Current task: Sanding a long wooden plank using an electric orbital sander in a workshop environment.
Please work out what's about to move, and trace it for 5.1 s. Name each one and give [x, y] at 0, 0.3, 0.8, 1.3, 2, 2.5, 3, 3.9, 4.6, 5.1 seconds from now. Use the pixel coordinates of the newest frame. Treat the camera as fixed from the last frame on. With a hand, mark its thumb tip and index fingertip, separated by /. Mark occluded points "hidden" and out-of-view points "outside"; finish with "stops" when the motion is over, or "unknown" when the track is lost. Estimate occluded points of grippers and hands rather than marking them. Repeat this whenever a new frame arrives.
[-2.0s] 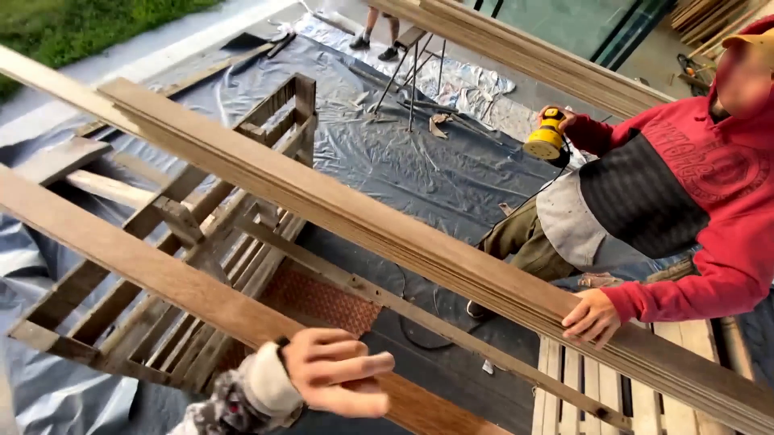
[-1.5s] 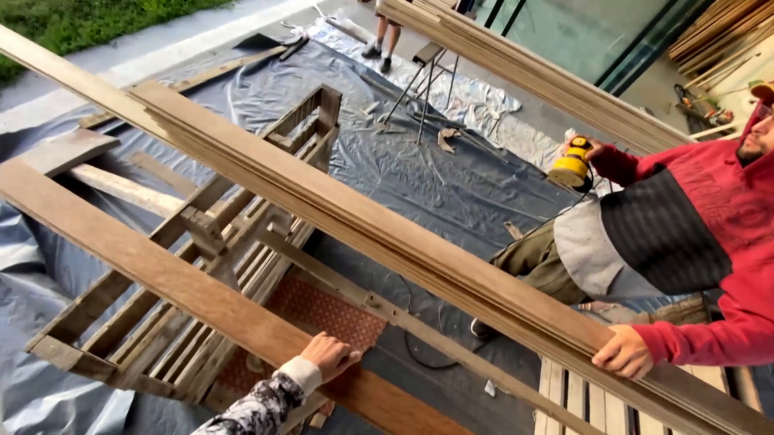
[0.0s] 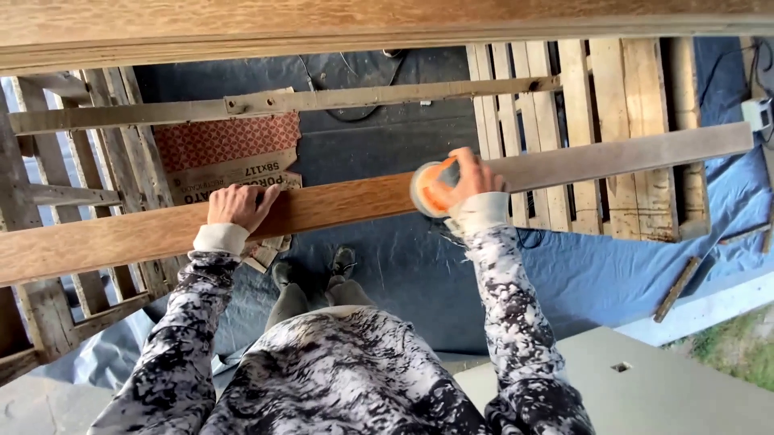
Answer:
orange orbital sander: [438, 188] [396, 190] [373, 199] [356, 199] [309, 199] [277, 208] [278, 216] [286, 215] [452, 193] [311, 218]
long wooden plank: [375, 197] [349, 203] [317, 206] [297, 208] [290, 216] [277, 216] [277, 218] [285, 219] [319, 216] [333, 222]
right hand: [437, 182]/[451, 161] [397, 184]/[414, 162] [368, 196]/[390, 173] [350, 197]/[371, 171] [303, 194]/[321, 163] [276, 214]/[287, 180] [273, 219]/[287, 184] [281, 221]/[298, 186] [448, 180]/[481, 169] [309, 223]/[324, 187]

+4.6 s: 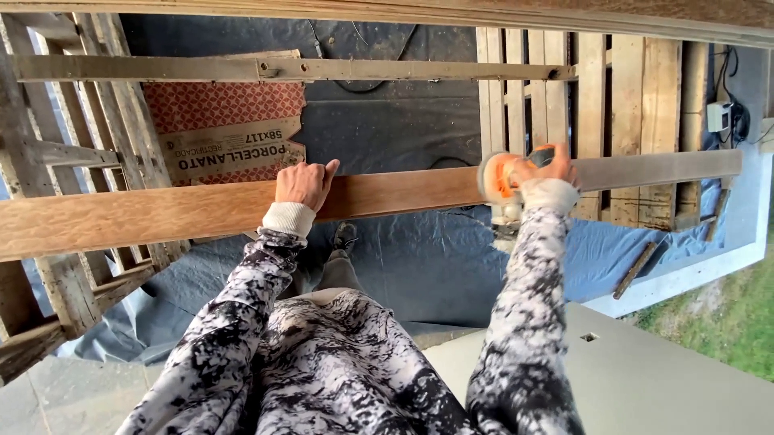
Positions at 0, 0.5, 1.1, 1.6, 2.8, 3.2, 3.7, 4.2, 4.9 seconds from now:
orange orbital sander: [510, 176] [395, 197] [522, 196] [417, 202] [428, 193] [509, 181] [499, 179] [419, 193] [577, 183]
long wooden plank: [381, 193] [391, 199] [395, 197] [401, 200] [407, 197] [416, 193] [408, 192] [413, 196] [436, 192]
right hand: [510, 163]/[541, 155] [393, 201]/[409, 166] [525, 186]/[550, 178] [413, 206]/[431, 174] [421, 198]/[440, 166] [509, 176]/[531, 158] [498, 175]/[520, 156] [411, 204]/[429, 169] [581, 170]/[607, 162]

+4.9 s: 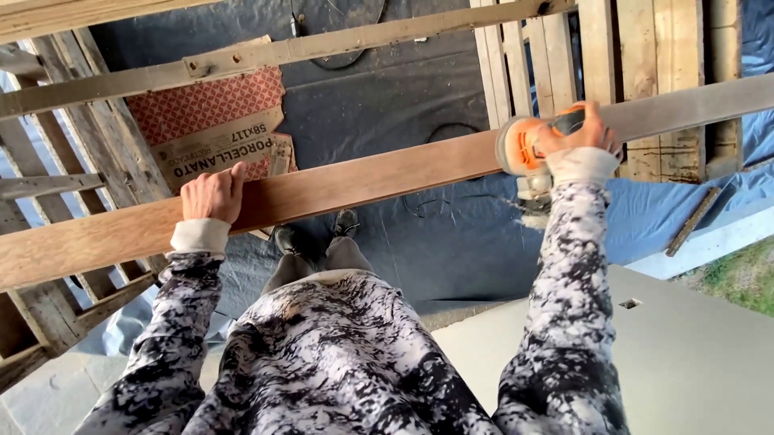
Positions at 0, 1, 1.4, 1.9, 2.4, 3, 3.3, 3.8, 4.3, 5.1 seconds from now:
orange orbital sander: [535, 144] [483, 140] [391, 155] [302, 179] [417, 153] [484, 160] [397, 181] [294, 207] [223, 215] [147, 248]
long wooden plank: [375, 175] [365, 180] [322, 184] [289, 189] [371, 175] [359, 181] [319, 187] [260, 197] [223, 210] [182, 229]
left hand: [240, 164]/[227, 196] [238, 166]/[225, 201] [235, 160]/[223, 195] [236, 161]/[227, 193] [233, 165]/[221, 195] [63, 222]/[59, 232] [22, 224]/[31, 240] [26, 210]/[32, 238] [10, 213]/[19, 246] outside
right hand: [537, 128]/[570, 112] [479, 135]/[505, 105] [386, 157]/[404, 117] [294, 187]/[304, 142] [411, 154]/[431, 107] [487, 154]/[506, 124] [404, 173]/[418, 150] [285, 199]/[306, 173] [213, 211]/[230, 182] [139, 241]/[147, 222]

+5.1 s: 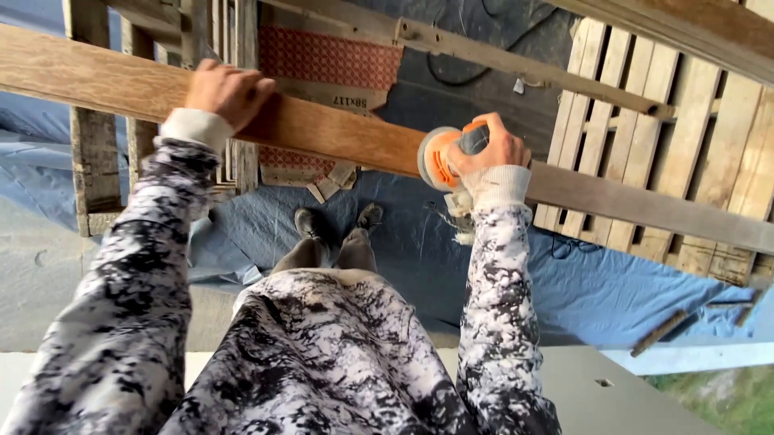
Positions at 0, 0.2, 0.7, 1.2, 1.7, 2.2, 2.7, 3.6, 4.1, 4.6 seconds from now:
orange orbital sander: [453, 153] [445, 153] [405, 145] [400, 140] [469, 174] [574, 193] [525, 196] [465, 191] [543, 204] [609, 212]
long wooden plank: [417, 153] [411, 151] [392, 149] [454, 168] [481, 195] [504, 192] [482, 198] [468, 195] [480, 196] [486, 194]
left hand: [269, 77]/[250, 94] [217, 61]/[200, 90] [228, 63]/[202, 93] [246, 149]/[239, 83] [309, 203]/[298, 150] [403, 206]/[402, 157] [359, 206]/[371, 154] [356, 208]/[362, 153] stops
right hand: [458, 145]/[469, 133] [449, 145]/[461, 133] [407, 137]/[422, 118] [391, 140]/[409, 120] [470, 166]/[478, 146] [572, 191]/[594, 180] [528, 188]/[547, 177] [463, 187]/[483, 171] [547, 197]/[570, 190] [628, 200]/[648, 201]

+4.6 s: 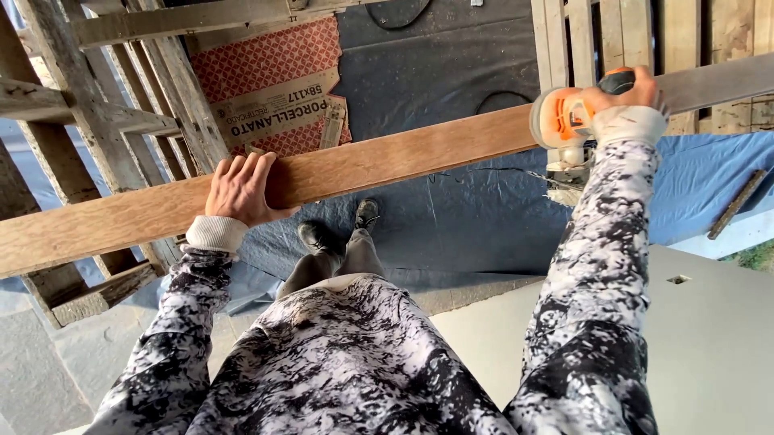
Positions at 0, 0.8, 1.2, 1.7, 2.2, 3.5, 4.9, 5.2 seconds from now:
orange orbital sander: [571, 115] [417, 162] [378, 168] [511, 137] [550, 117] [420, 129] [436, 143] [356, 167]
long wooden plank: [423, 149] [410, 158] [410, 155] [428, 149] [431, 149] [416, 155] [398, 158] [407, 158]
right hand: [587, 92]/[613, 85] [417, 161]/[436, 135] [375, 163]/[391, 138] [515, 125]/[539, 107] [561, 93]/[582, 86] [418, 118]/[432, 93] [433, 137]/[454, 106] [352, 169]/[364, 133]

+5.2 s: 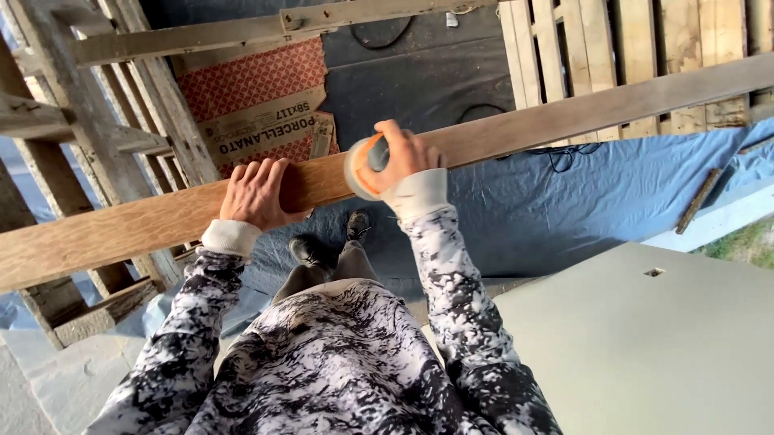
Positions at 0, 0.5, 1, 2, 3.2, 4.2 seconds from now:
orange orbital sander: [371, 164] [482, 133] [588, 111] [566, 125] [337, 177] [397, 158]
long wooden plank: [411, 158] [420, 158] [438, 159] [440, 153] [413, 153] [443, 142]
left hand: [302, 220]/[286, 163] [305, 218]/[287, 162] [309, 219]/[295, 165] [310, 219]/[293, 167] [309, 220]/[290, 164] [414, 152]/[362, 122]
right hand: [369, 166]/[378, 132] [480, 124]/[497, 102] [595, 94]/[619, 81] [571, 108]/[593, 95] [324, 170]/[334, 139] [398, 98]/[382, 80]

